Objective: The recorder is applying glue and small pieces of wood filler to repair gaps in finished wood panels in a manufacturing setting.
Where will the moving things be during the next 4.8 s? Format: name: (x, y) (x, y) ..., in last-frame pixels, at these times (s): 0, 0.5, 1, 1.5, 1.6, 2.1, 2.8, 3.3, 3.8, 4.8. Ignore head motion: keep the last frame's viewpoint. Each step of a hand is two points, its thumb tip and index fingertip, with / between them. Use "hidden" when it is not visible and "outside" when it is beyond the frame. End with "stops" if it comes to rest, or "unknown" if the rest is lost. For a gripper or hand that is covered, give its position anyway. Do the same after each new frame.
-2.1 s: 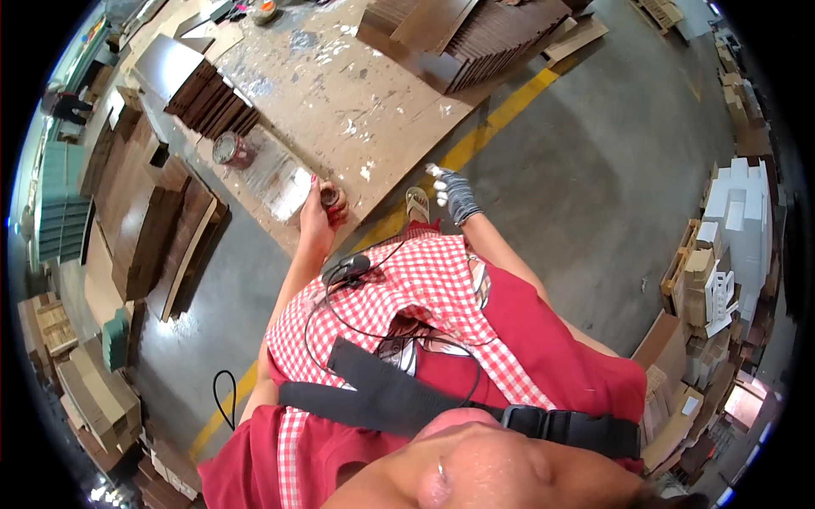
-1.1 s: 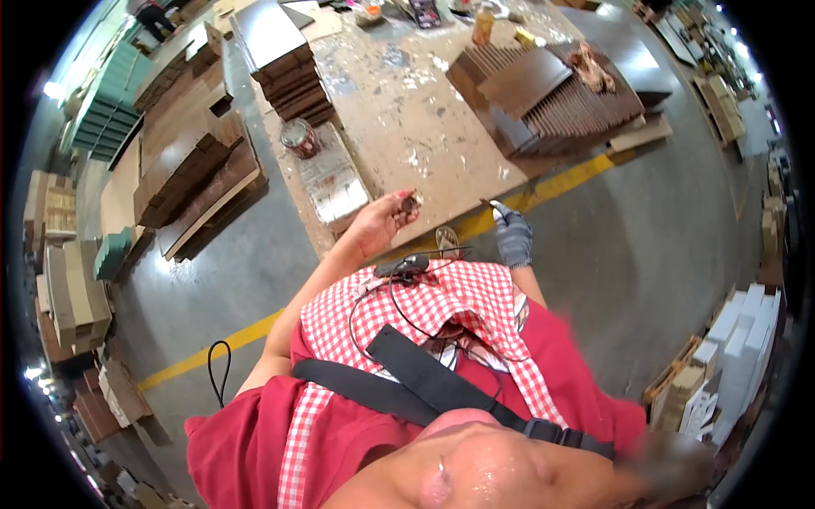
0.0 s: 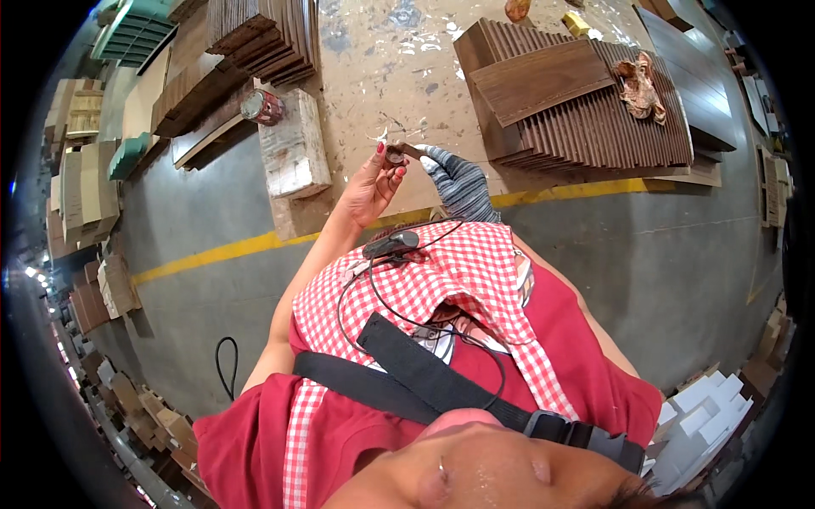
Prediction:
small round cap of brown filler: (393, 155) (368, 158) (364, 169) (352, 173) (352, 171) (360, 182) (404, 261) stops
flat metal scraper blade: (410, 150) (379, 164) (404, 176) (422, 185) (425, 187) (429, 173) (436, 152) (461, 252) stops
left hand: (375, 147)/(396, 155) (366, 155)/(382, 169) (366, 162)/(383, 174) (370, 174)/(372, 179) (368, 181)/(362, 173) (376, 191)/(372, 179) (382, 163)/(375, 144) (287, 139)/(305, 139) (292, 134)/(311, 137) (291, 153)/(308, 159)
right hand: (428, 163)/(425, 151) (411, 174)/(397, 162) (415, 182)/(400, 171) (429, 183)/(423, 174) (440, 185)/(434, 177) (474, 203)/(470, 194) (452, 167)/(448, 151) (556, 100)/(557, 88) (603, 92)/(625, 91) unknown

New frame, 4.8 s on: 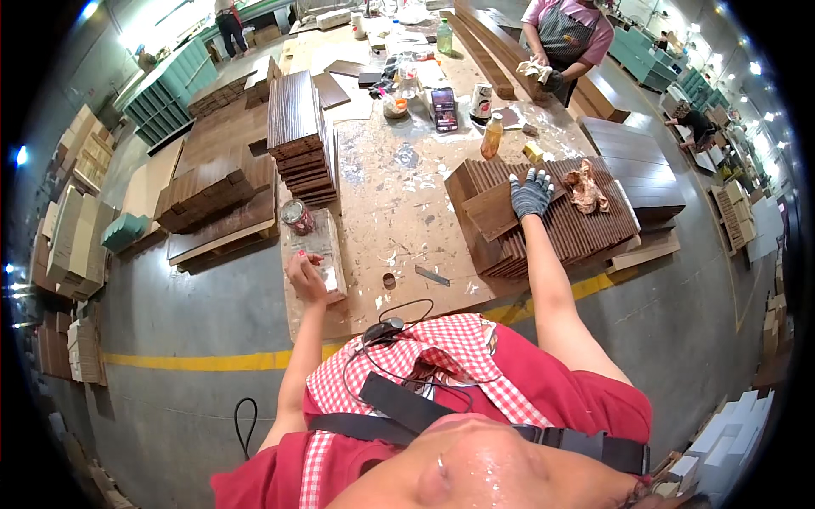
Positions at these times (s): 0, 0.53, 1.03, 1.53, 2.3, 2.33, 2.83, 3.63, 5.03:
left hand: (304, 257)/(316, 263) (301, 250)/(314, 256) (270, 285)/(279, 289) (250, 285)/(258, 295) (259, 277)/(266, 290) (259, 278)/(266, 290) (276, 276)/(283, 288) (298, 255)/(304, 263) (279, 274)/(289, 275)

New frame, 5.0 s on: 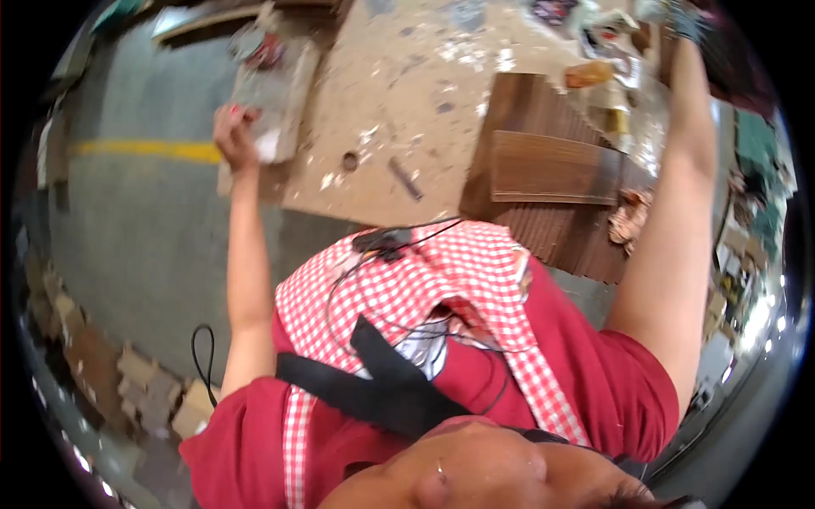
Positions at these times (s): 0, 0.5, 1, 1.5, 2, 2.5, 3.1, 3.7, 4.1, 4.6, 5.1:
small white plastic bag with yellow tie: hidden hidden (478, 66) (397, 102) (382, 117) (379, 119) (372, 109) (366, 113) (371, 119) (374, 126) (367, 136)
left hand: (235, 114)/(249, 117) (239, 101)/(253, 105) (233, 93)/(247, 96) (316, 96)/(326, 90) (391, 125)/(386, 111) (378, 118)/(375, 113) (375, 98)/(364, 103) (361, 105)/(367, 110) (360, 108)/(374, 115) (371, 137)/(377, 130) (370, 144)/(369, 142)

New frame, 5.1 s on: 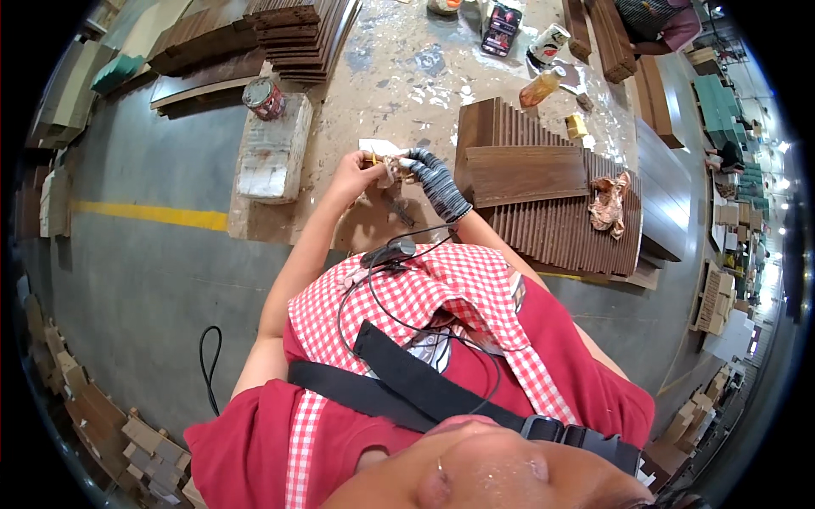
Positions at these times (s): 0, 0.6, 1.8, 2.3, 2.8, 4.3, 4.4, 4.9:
left hand: (383, 167)/(382, 165) (374, 151)/(381, 158) (366, 163)/(377, 166) (374, 163)/(393, 168) (395, 174)/(398, 173) (376, 183)/(372, 177) (377, 178)/(376, 169) (379, 184)/(373, 177)
right hand: (404, 162)/(400, 159) (402, 162)/(398, 157) (403, 161)/(397, 158) (407, 166)/(401, 155) (409, 167)/(406, 158) (391, 190)/(388, 182) (392, 183)/(391, 177) (403, 169)/(396, 167)

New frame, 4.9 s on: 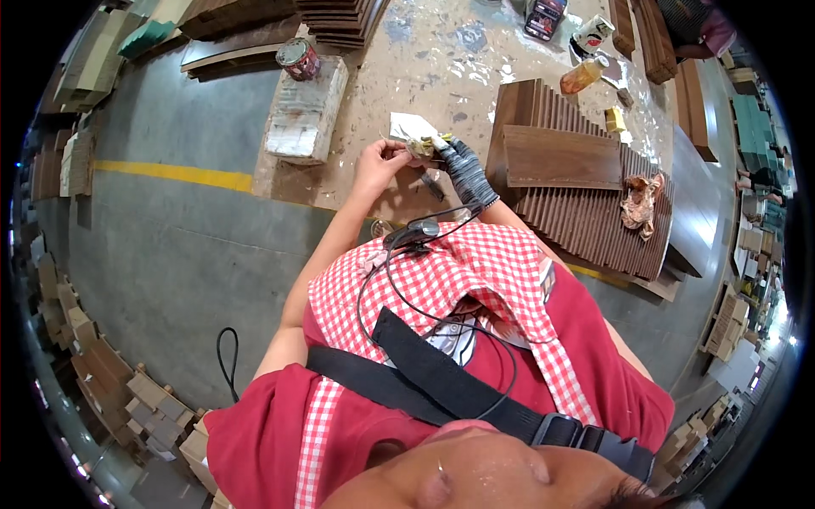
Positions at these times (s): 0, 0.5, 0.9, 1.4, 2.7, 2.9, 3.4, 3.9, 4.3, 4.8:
left hand: (410, 155)/(403, 149) (396, 139)/(396, 137) (378, 141)/(383, 140) (390, 143)/(387, 135) (416, 141)/(412, 131) (401, 145)/(400, 138) (401, 142)/(394, 130) (404, 148)/(400, 137) (412, 144)/(406, 133) (409, 147)/(407, 132)
right hand: (435, 142)/(428, 140) (431, 127)/(427, 128) (416, 167)/(409, 159) (421, 151)/(422, 141) (426, 144)/(427, 136) (423, 144)/(426, 137) (420, 142)/(424, 136) (419, 143)/(422, 135) (426, 140)/(433, 131) (421, 143)/(430, 136)

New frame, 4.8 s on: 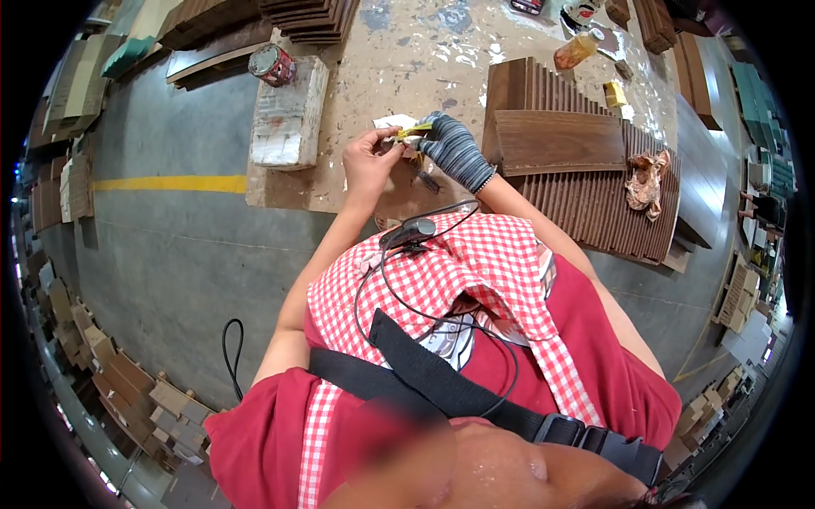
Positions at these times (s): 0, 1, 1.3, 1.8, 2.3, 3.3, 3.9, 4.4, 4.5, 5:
small white plastic bag with yellow tie: (399, 132) (399, 136) (398, 135) (400, 139) (417, 128) (450, 119) (426, 136) (412, 133) (416, 126) (404, 119)
left hand: (399, 146)/(396, 130) (401, 151)/(395, 132) (399, 151)/(390, 126) (389, 140)/(389, 129) (419, 142)/(410, 138) (450, 130)/(454, 132) (424, 147)/(429, 151) (412, 154)/(411, 154) (414, 150)/(415, 152) (400, 138)/(405, 138)
right hand: (412, 140)/(421, 132) (415, 144)/(419, 135) (409, 141)/(415, 128) (416, 138)/(410, 138) (431, 134)/(431, 127) (461, 133)/(463, 132) (436, 152)/(432, 151) (429, 157)/(421, 162) (424, 159)/(418, 162) (421, 153)/(415, 148)

